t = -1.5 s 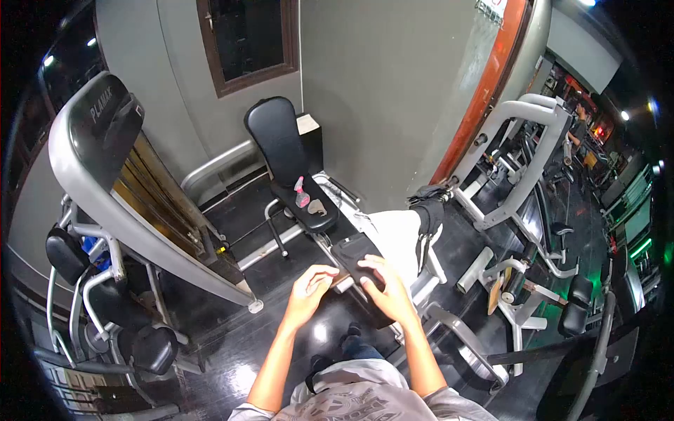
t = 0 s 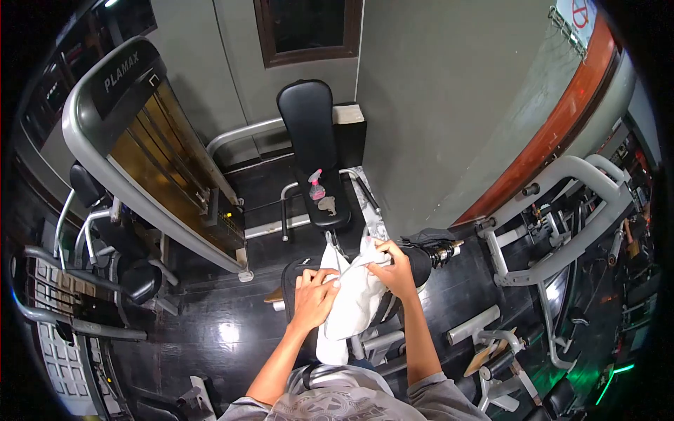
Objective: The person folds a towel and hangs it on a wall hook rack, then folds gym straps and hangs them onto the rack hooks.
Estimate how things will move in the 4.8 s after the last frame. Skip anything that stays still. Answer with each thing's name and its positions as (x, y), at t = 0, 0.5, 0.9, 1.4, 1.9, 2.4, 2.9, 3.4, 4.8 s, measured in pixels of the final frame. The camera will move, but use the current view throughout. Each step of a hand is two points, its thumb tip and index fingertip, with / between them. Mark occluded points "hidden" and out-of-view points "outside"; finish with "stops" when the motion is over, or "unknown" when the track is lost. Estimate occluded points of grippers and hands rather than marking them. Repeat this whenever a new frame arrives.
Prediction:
white towel with grey trim: (356, 293) (361, 291) (358, 298) (361, 294) (364, 294) (362, 290) (361, 284) (370, 293) (352, 269)
left hand: (338, 283)/(338, 278) (342, 288)/(346, 278) (339, 281)/(343, 276) (350, 286)/(343, 279) (352, 288)/(343, 279) (343, 294)/(341, 279) (366, 294)/(351, 290) (369, 286)/(354, 292) (329, 247)/(331, 227)
right hand: (366, 261)/(374, 249) (371, 262)/(379, 232) (364, 264)/(376, 258) (362, 262)/(375, 250) (368, 262)/(377, 264) (372, 267)/(371, 263) (368, 263)/(360, 253) (382, 284)/(386, 257) (386, 283)/(381, 266)

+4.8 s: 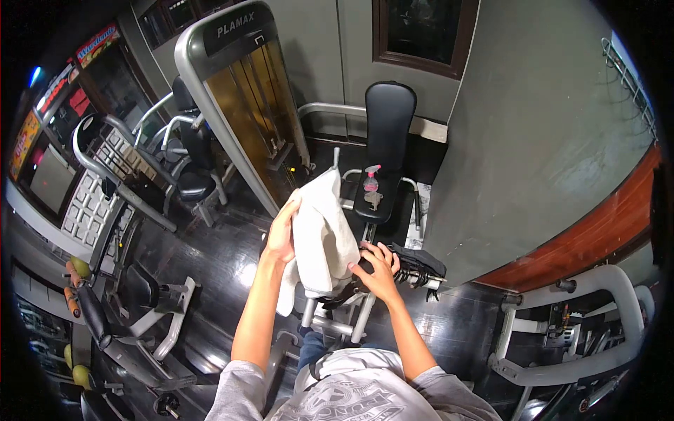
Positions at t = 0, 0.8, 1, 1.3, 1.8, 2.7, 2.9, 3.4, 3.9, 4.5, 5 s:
white towel with grey trim: (322, 234) (361, 252) (373, 237) (371, 243) (394, 276) (392, 232) (383, 238) (357, 258) (448, 263) (517, 264) (577, 209)
left hand: (297, 195)/(312, 186) (325, 246)/(320, 233) (329, 247)/(321, 233) (338, 242)/(323, 207) (372, 260)/(367, 230) (353, 224)/(341, 214) (333, 224)/(325, 216) (293, 249)/(297, 234) (436, 253)/(419, 219) (573, 235)/(558, 227) (617, 160)/(609, 150)
right hand: (349, 266)/(356, 253) (399, 243)/(389, 233) (420, 241)/(404, 230) (427, 287)/(397, 264) (457, 310)/(435, 271) (445, 219)/(446, 215) (439, 220)/(439, 214) (415, 233)/(403, 221) (491, 243)/(467, 233) (585, 235)/(582, 218) (624, 147)/(618, 133)

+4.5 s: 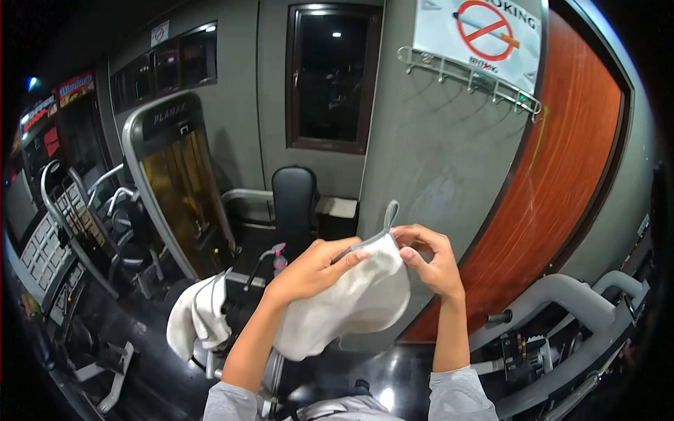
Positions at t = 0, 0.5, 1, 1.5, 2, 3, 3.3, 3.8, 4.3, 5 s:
white towel with grey trim: (348, 298) (413, 231) (414, 213) (398, 179) (382, 162) (384, 181) stops
left hand: (367, 251)/(365, 251) (433, 159)/(424, 156) (430, 104)/(427, 110) (416, 66)/(412, 74) (400, 63)/(396, 72) (383, 131)/(373, 122) (344, 203)/(335, 198) (253, 308)/(251, 309) (208, 312)/(203, 304) (199, 302)/(197, 297)
right hand: (395, 249)/(392, 233) (441, 141)/(433, 132) (433, 113)/(424, 105) (425, 75)/(421, 67) (411, 73)/(414, 62) (393, 161)/(394, 154) (353, 222)/(349, 211) (273, 293)/(266, 284) (221, 300)/(224, 276) (217, 291)/(212, 270)

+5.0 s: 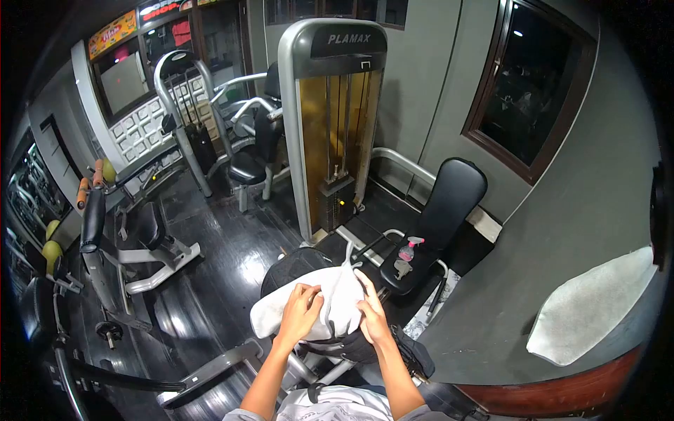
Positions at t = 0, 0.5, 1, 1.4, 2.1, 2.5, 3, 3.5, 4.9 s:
white towel with grey trim: (337, 300) (328, 290) (331, 285) (338, 287) (396, 305) (427, 329) (482, 390) (513, 390) (597, 322)
left hand: (321, 297)/(320, 286) (301, 291)/(309, 289) (287, 291)/(302, 281) (342, 322)/(295, 280) (336, 330)/(341, 312) (366, 343)/(382, 326) (454, 393)/(462, 369) (502, 385)/(499, 373) unknown
right hand: (354, 300)/(357, 267) (342, 283)/(334, 262) (351, 261)/(342, 240) (359, 262)/(352, 235) (427, 271)/(425, 261) (482, 313)/(472, 297) (550, 355)/(545, 340) (587, 370)/(579, 365) unknown

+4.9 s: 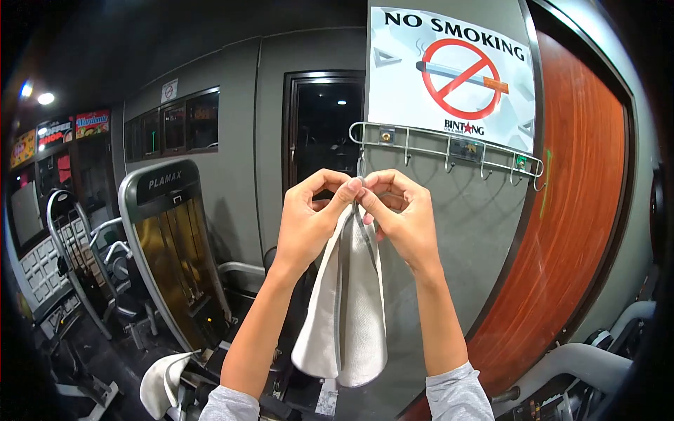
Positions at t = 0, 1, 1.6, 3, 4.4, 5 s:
white towel with grey trim: (341, 305) (335, 274) (352, 283) (346, 285) stops
left hand: (356, 179)/(355, 187) (356, 147)/(356, 152) (356, 167)/(352, 163) (191, 395)/(191, 391) (176, 392)/(174, 389) (159, 380)/(148, 368)
right hand: (357, 189)/(359, 185) (368, 156)/(367, 148) (363, 179)/(370, 155) (200, 387)/(195, 383) (176, 382)/(184, 382) (180, 364)/(182, 368)

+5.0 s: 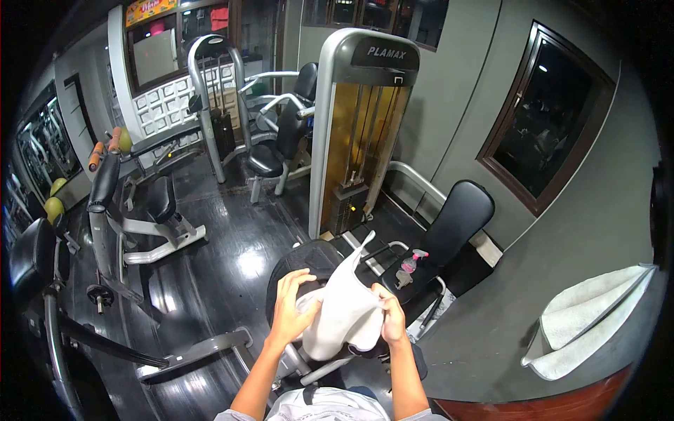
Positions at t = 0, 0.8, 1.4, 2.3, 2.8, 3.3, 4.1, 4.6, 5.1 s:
white towel with grey trim: (342, 305) (453, 419) outside (567, 415) (587, 367) (594, 339) (595, 305) (597, 307) (593, 327)
left hand: (320, 298)/(312, 278) (351, 338)/(345, 330) (469, 373)/(469, 356) (581, 376)/(573, 370) (611, 331)/(616, 311) (630, 290)/(631, 275) unknown
right hand: (379, 298)/(375, 302) (461, 318)/(463, 317) (507, 386)/(513, 377) (593, 376)/(592, 368) unknown

